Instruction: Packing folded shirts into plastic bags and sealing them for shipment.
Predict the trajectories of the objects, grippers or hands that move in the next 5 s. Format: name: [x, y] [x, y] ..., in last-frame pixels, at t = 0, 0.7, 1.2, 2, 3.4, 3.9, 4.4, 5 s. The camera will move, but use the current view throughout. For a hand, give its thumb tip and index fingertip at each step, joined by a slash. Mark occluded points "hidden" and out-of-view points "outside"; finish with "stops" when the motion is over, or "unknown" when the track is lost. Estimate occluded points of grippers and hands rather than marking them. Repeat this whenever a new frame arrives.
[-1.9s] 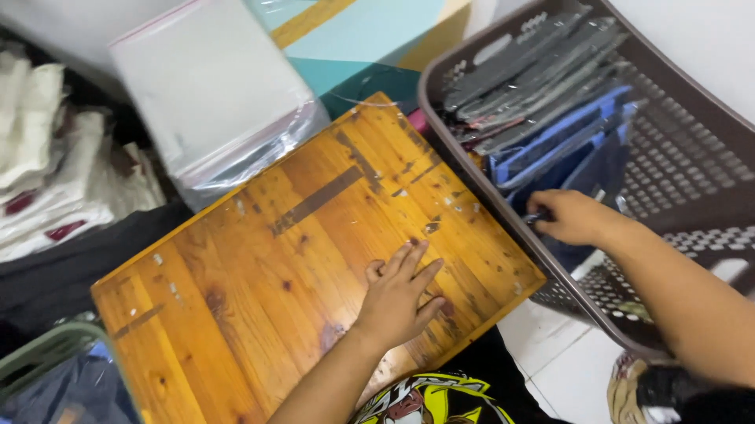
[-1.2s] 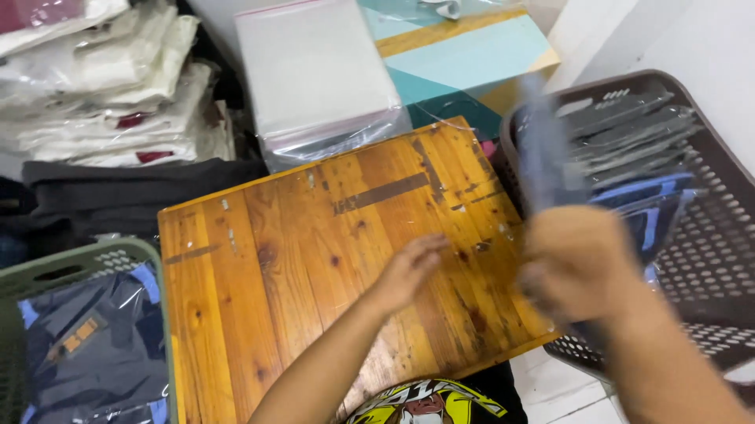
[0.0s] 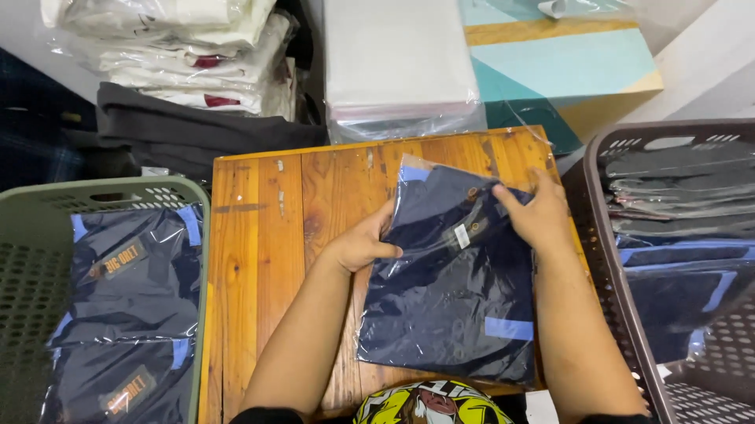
folded navy shirt with light blue trim: [454, 277] [436, 274] [437, 272] [442, 266] [431, 270] [427, 271] [428, 272] [424, 278]
clear plastic bag: [454, 277] [436, 274] [437, 272] [442, 266] [431, 270] [427, 271] stops
left hand: [403, 254]/[415, 192] [341, 184]/[366, 187] [355, 187]/[370, 189] [334, 174]/[334, 172] [350, 174]/[347, 179] [347, 172]/[341, 177] [359, 176]/[358, 180] [373, 189]/[367, 185]
right hand: [494, 187]/[534, 172] [514, 190]/[512, 172] [513, 189]/[514, 171] [529, 186]/[535, 173] [377, 207]/[383, 190] [379, 177]/[379, 174] [371, 181]/[372, 157] [375, 176]/[374, 173]

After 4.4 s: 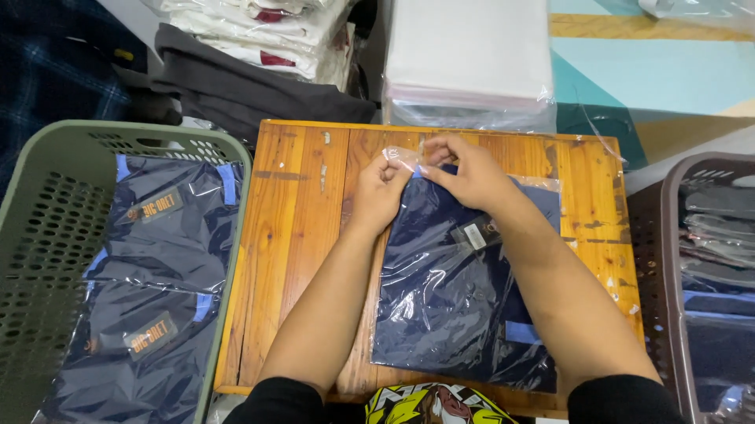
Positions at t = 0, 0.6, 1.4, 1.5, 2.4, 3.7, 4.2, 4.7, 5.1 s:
folded navy shirt with light blue trim: [466, 277] [464, 284] [465, 280] [466, 280] [461, 296] [475, 307] [473, 310] [484, 305] [487, 293]
clear plastic bag: [466, 277] [464, 281] [465, 277] [466, 276] [461, 290] [476, 298] [477, 300] [488, 297] [488, 289]
left hand: [410, 164]/[407, 168] [427, 181]/[422, 176] [440, 201]/[433, 200] [438, 209]/[432, 205] [453, 226]/[448, 199] [464, 281]/[497, 262] [461, 278]/[481, 288] [460, 263]/[485, 256] [494, 246]/[477, 173]
right hand: [423, 171]/[427, 146] [428, 166]/[428, 163] [448, 152]/[450, 153] [452, 152]/[452, 151] [456, 196]/[466, 202] [523, 236]/[492, 232] [553, 190]/[540, 201] [590, 206]/[583, 232] [563, 213]/[554, 197]

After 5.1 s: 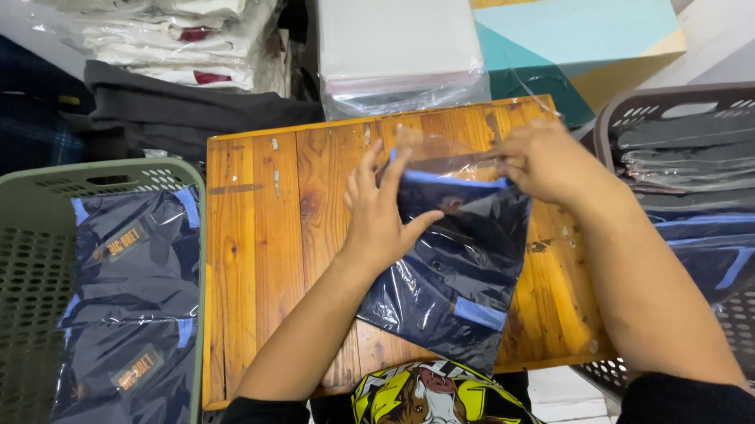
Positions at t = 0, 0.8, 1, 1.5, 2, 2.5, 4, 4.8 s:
folded navy shirt with light blue trim: [446, 261] [438, 231] [442, 210] [420, 234] [441, 218] [477, 201] [481, 209] [481, 209]
clear plastic bag: [446, 257] [434, 234] [439, 214] [413, 239] [390, 227] [343, 227] [409, 225] [413, 215]
left hand: [440, 214]/[409, 148] [374, 212]/[356, 198] [347, 197]/[320, 200] [337, 245]/[307, 223] [291, 222]/[294, 237] [239, 226]/[240, 240] [314, 218]/[297, 160] [318, 237]/[305, 187]
right hand: [504, 173]/[494, 160] [460, 178]/[466, 165] [489, 161]/[492, 153] [478, 222]/[489, 229] [509, 213]/[506, 201] [476, 195]/[504, 158] [511, 224]/[518, 202] [498, 227]/[532, 178]

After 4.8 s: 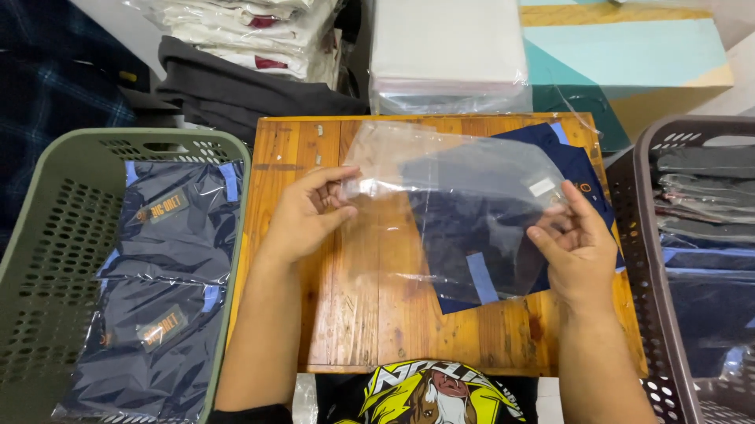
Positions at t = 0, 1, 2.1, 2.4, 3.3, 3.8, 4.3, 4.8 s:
clear plastic bag: [451, 206] [459, 227] [454, 230] [452, 225] [470, 210] [474, 200] [467, 195] [442, 234]
left hand: [358, 215]/[353, 166] [383, 180]/[388, 169] [448, 221]/[445, 194] [422, 229]/[416, 211] [420, 207]/[423, 181] [429, 231]/[430, 181] [416, 218]/[418, 202] [409, 209]/[395, 175]
right hand: [531, 228]/[571, 184] [540, 198]/[552, 180] [438, 237]/[450, 202] [467, 218]/[489, 176] [509, 208]/[512, 199] [506, 211]/[512, 193] [513, 218]/[524, 216] [492, 209]/[507, 177]

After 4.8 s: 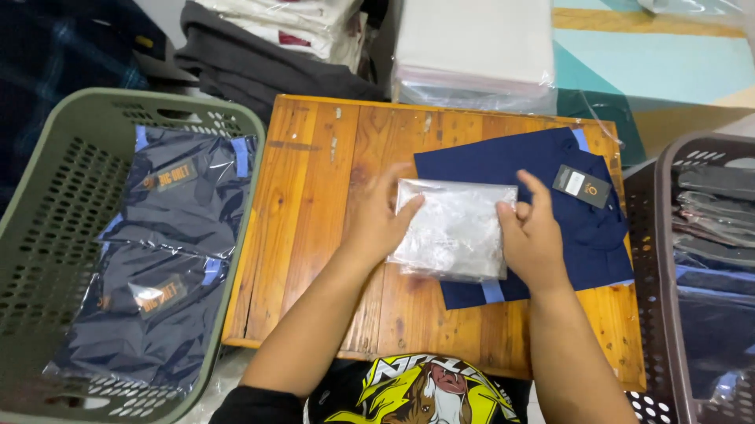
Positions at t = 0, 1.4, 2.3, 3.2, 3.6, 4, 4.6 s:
clear plastic bag: [453, 228] [450, 237] [339, 285] [207, 423] [226, 402] [219, 398] hidden
left hand: [424, 199]/[412, 164] [454, 260]/[452, 210] [298, 323]/[288, 293] outside/[190, 422] [234, 386]/[216, 395] [245, 370]/[214, 369] [238, 350]/[221, 343]
right hand: [507, 208]/[524, 178] [443, 242]/[457, 209] [378, 284]/[371, 253] [234, 421]/[223, 418] [246, 415]/[238, 404] [249, 410]/[242, 401] [267, 414]/[247, 393]

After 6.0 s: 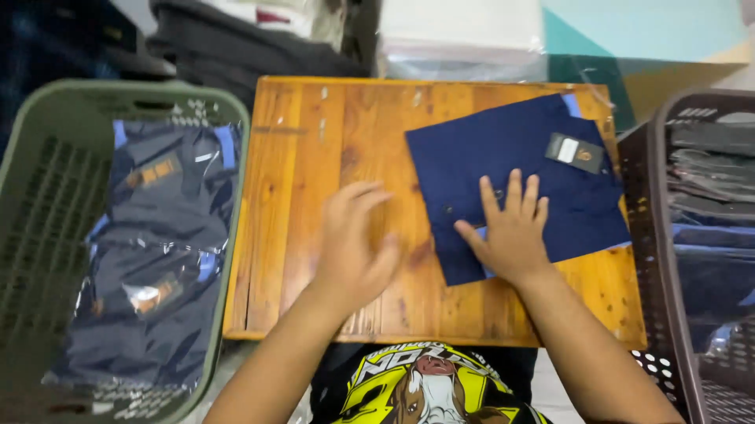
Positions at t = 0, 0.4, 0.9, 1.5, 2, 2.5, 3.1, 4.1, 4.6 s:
folded navy shirt with light blue trim: [517, 186] [488, 213] [507, 223] [499, 222] [504, 212] stops
left hand: [389, 240]/[387, 199] [452, 186]/[450, 153] [447, 202]/[448, 173] [482, 112]/[485, 103] [472, 88]/[475, 80] [538, 65]/[538, 52] [510, 68]/outside [505, 68]/outside [505, 65]/[530, 6]
right hand: [457, 227]/[485, 182] [454, 277]/[456, 218] [581, 176]/[619, 146] [601, 163]/[604, 158] [626, 79]/[631, 75] [666, 53]/[668, 55] [558, 30]/outside [562, 20]/[566, 26] [562, 20]/[566, 22]

